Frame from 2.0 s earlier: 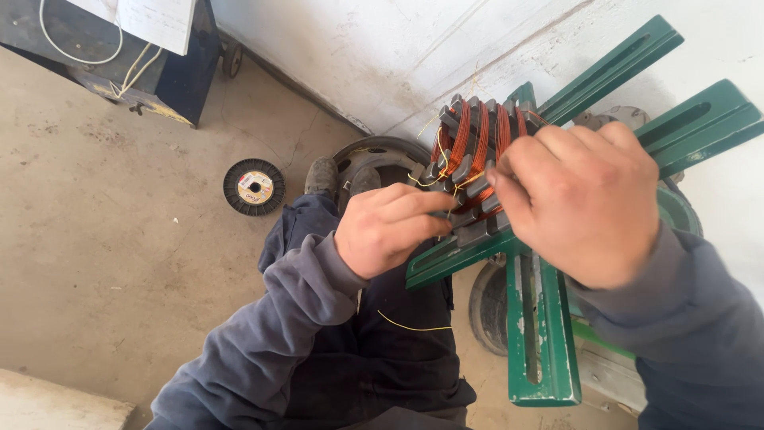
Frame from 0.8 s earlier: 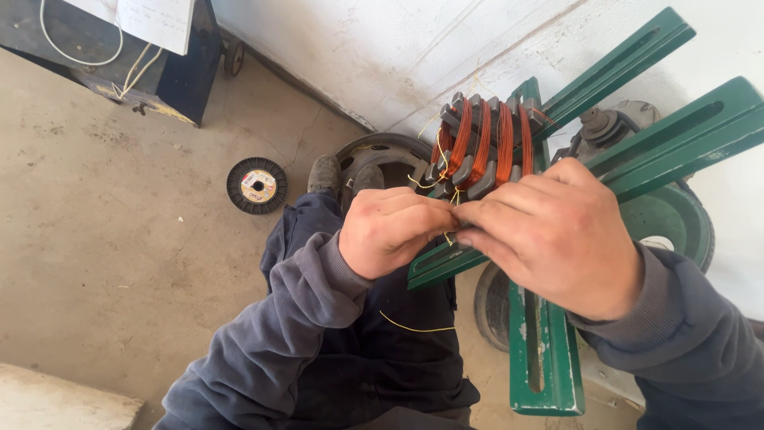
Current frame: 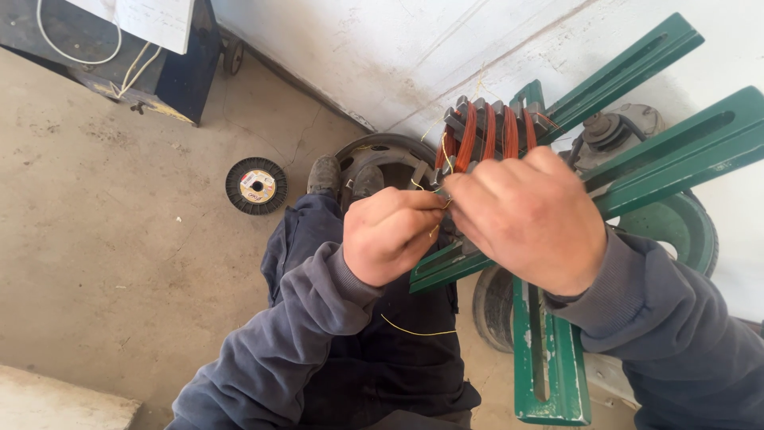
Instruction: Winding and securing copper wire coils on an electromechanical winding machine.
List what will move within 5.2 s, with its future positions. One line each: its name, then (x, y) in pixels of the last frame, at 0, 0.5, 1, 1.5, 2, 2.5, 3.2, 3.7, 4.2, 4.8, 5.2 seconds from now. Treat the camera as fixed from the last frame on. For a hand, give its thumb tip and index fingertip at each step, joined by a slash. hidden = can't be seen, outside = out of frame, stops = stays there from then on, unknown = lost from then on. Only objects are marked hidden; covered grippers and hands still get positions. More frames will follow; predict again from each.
yellow tie string: (445, 203) (452, 200) (459, 202) (461, 242) stops
yellow tie string: (417, 333) (417, 333) (417, 333) (437, 337) (431, 337) (398, 354) (406, 357) (404, 348) (409, 344) (402, 341) (397, 337)
left hand: (437, 223)/(435, 218) (442, 233)/(440, 229) (417, 230)/(434, 220) (397, 333)/(398, 325) (416, 340)/(427, 328) (384, 310)/(395, 324) (406, 357)/(402, 350) (387, 331)/(387, 347) (397, 337)/(394, 341) (377, 321)/(384, 332) (375, 319)/(382, 324)
right hand: (456, 210)/(457, 186) (463, 223)/(469, 214) (485, 186)/(510, 190) (515, 338)/(519, 323) (437, 356)/(442, 349) (393, 376)/(402, 371) (407, 339)/(405, 339) (405, 341)/(405, 337) (414, 323)/(402, 341) (405, 336)/(404, 311) (396, 337)/(399, 325)

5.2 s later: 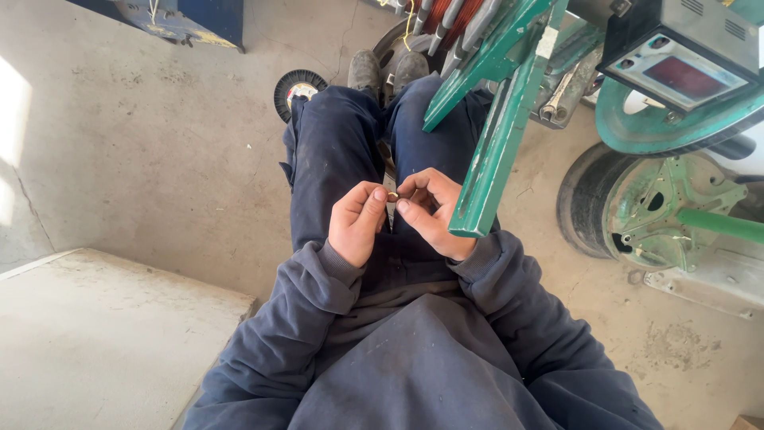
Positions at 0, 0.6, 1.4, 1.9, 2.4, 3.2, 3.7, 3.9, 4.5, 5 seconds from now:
yellow tie string: (394, 196) (395, 198) (382, 211) (382, 212) (382, 208) (382, 209) (382, 194) (383, 195) (386, 204) (386, 208)
left hand: (381, 192)/(393, 199) (390, 201)/(395, 203) (375, 203)/(373, 203) (375, 207)/(375, 207) (375, 202)/(372, 198) (377, 207)/(374, 203) (379, 207)/(376, 205) (381, 209)/(378, 207) (377, 212)/(382, 197) (383, 214)/(379, 202)
right hand: (401, 203)/(403, 191) (400, 201)/(402, 195) (388, 210)/(389, 199) (386, 210)/(387, 202) (388, 208)/(391, 201) (385, 207)/(389, 202) (387, 208)/(391, 203) (389, 209)/(394, 204) (394, 204)/(398, 202) (391, 210)/(393, 205)

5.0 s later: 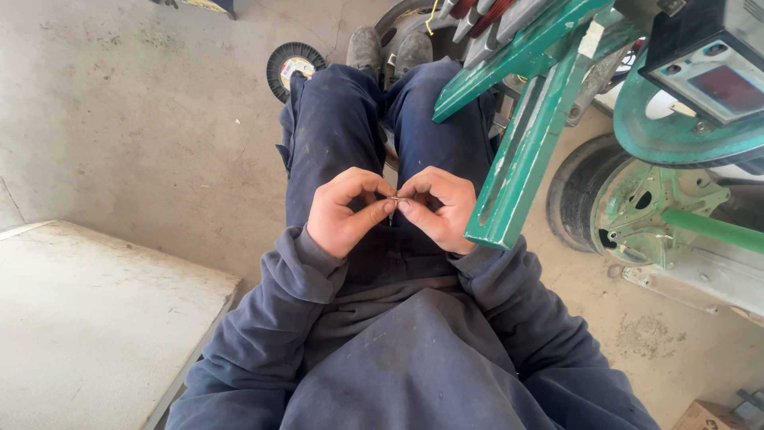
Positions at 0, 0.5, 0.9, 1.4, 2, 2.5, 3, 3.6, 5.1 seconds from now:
yellow tie string: (395, 199) (391, 205) (398, 205) (406, 183) (369, 210) (458, 156) (414, 196) (399, 165) (386, 174)
crinkled yellow string strand: hidden hidden hidden hidden hidden hidden hidden (467, 180) (442, 199)
left hand: (392, 205)/(388, 193) (386, 204)/(380, 200) (392, 213)/(388, 206) (400, 258)/(411, 252) (283, 288)/(284, 281) (217, 201)/(207, 179) (376, 208)/(366, 206) (412, 199)/(417, 187) (393, 216)/(389, 213)
right hand: (400, 202)/(403, 197) (398, 207)/(395, 197) (404, 206)/(404, 203) (409, 173)/(408, 176) (456, 147)/(450, 144) (466, 160)/(467, 161) (500, 184)/(493, 180) (503, 190)/(505, 183) (504, 180)/(503, 180)

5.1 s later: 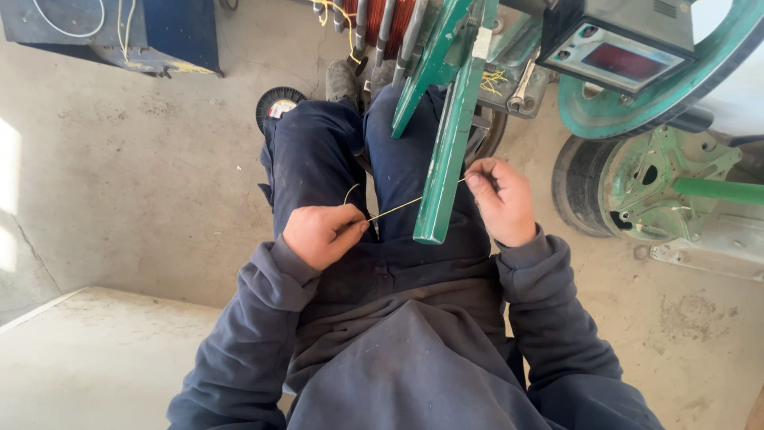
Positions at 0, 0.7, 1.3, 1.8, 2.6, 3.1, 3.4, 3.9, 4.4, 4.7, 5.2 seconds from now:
green winding frame with copper coils: (439, 42) (439, 42) (439, 42) (439, 42) outside outside outside outside (482, 19) stops
yellow tie string: (352, 191) (360, 216) (378, 242) (382, 247) (318, 28) outside (330, 13) (335, 7) (346, 9) (352, 20) (362, 48)
crinkled yellow string strand: (406, 204) (383, 193) (411, 206) stops
copper wire end: hidden hidden hidden hidden hidden hidden hidden hidden hidden (382, 289) (430, 135)
left hand: (365, 228)/(362, 226) (310, 233)/(357, 233) (290, 250)/(285, 227) (389, 255)/(386, 243) (338, 25)/(330, 12) outside (334, 19)/(328, 8) (349, 11)/(332, 3) (356, 16)/(341, 13) (369, 20)/(347, 14) (358, 8)/(350, 4)
right hand: (470, 176)/(470, 176) (387, 264)/(388, 203) (386, 251)/(390, 245) (400, 246)/(405, 241) (460, 154)/(608, 75) (461, 154)/(612, 67) (453, 155)/(604, 57) (632, 341)/(602, 244) (645, 292)/(658, 270) (420, 307)/(432, 311) (447, 166)/(454, 146)

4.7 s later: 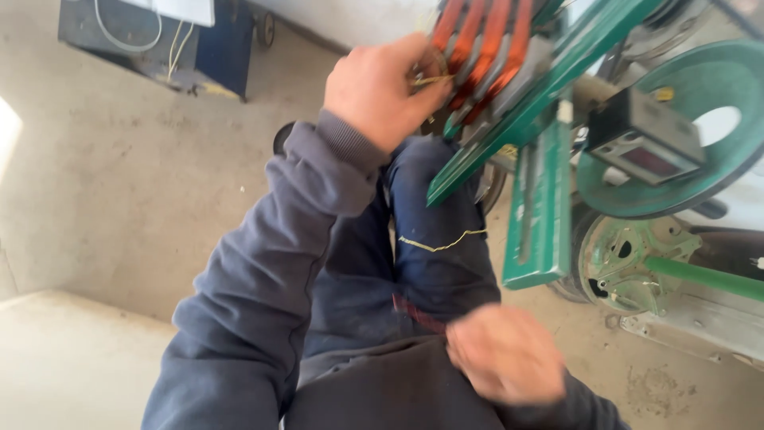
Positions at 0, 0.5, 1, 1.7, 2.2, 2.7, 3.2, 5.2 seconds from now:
yellow tie string: (432, 80) (428, 108) hidden hidden hidden hidden hidden (444, 82)
copper wire end: (420, 315) (464, 182) (476, 158) (459, 162) (468, 152) (480, 110) (478, 101) hidden
right hand: (451, 336)/(472, 339) (476, 210)/(484, 194) (482, 194)/(482, 190) (452, 192)/(470, 181) (457, 180)/(472, 172) (471, 170)/(474, 161) (480, 164)/(475, 153) (566, 386)/(559, 387)

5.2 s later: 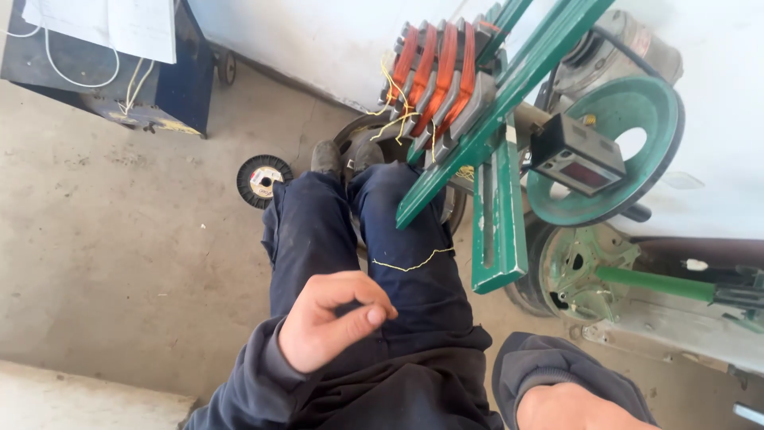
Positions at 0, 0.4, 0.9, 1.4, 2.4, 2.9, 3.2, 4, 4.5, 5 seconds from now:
yellow tie string: (433, 141) (433, 141) (394, 124) (408, 134) (420, 140) (422, 131) (423, 141) (448, 112) (451, 126) (434, 134)
left hand: (382, 312)/(387, 312) (377, 169)/(368, 135) (400, 162)/(400, 154) (414, 160)/(419, 168) (431, 174)/(439, 162) (422, 160)/(424, 145) (424, 162)/(428, 150) (419, 172)/(427, 165) (444, 156)/(436, 134) (427, 163)/(428, 149)
right hand: outside (475, 178)/(438, 168) (471, 158)/(460, 151) (480, 168)/(441, 159) (461, 128)/(455, 127) (438, 141)/(439, 125) (444, 149)/(452, 139) (474, 83)/(498, 95) (463, 174)/(483, 160) (455, 160)/(440, 119)

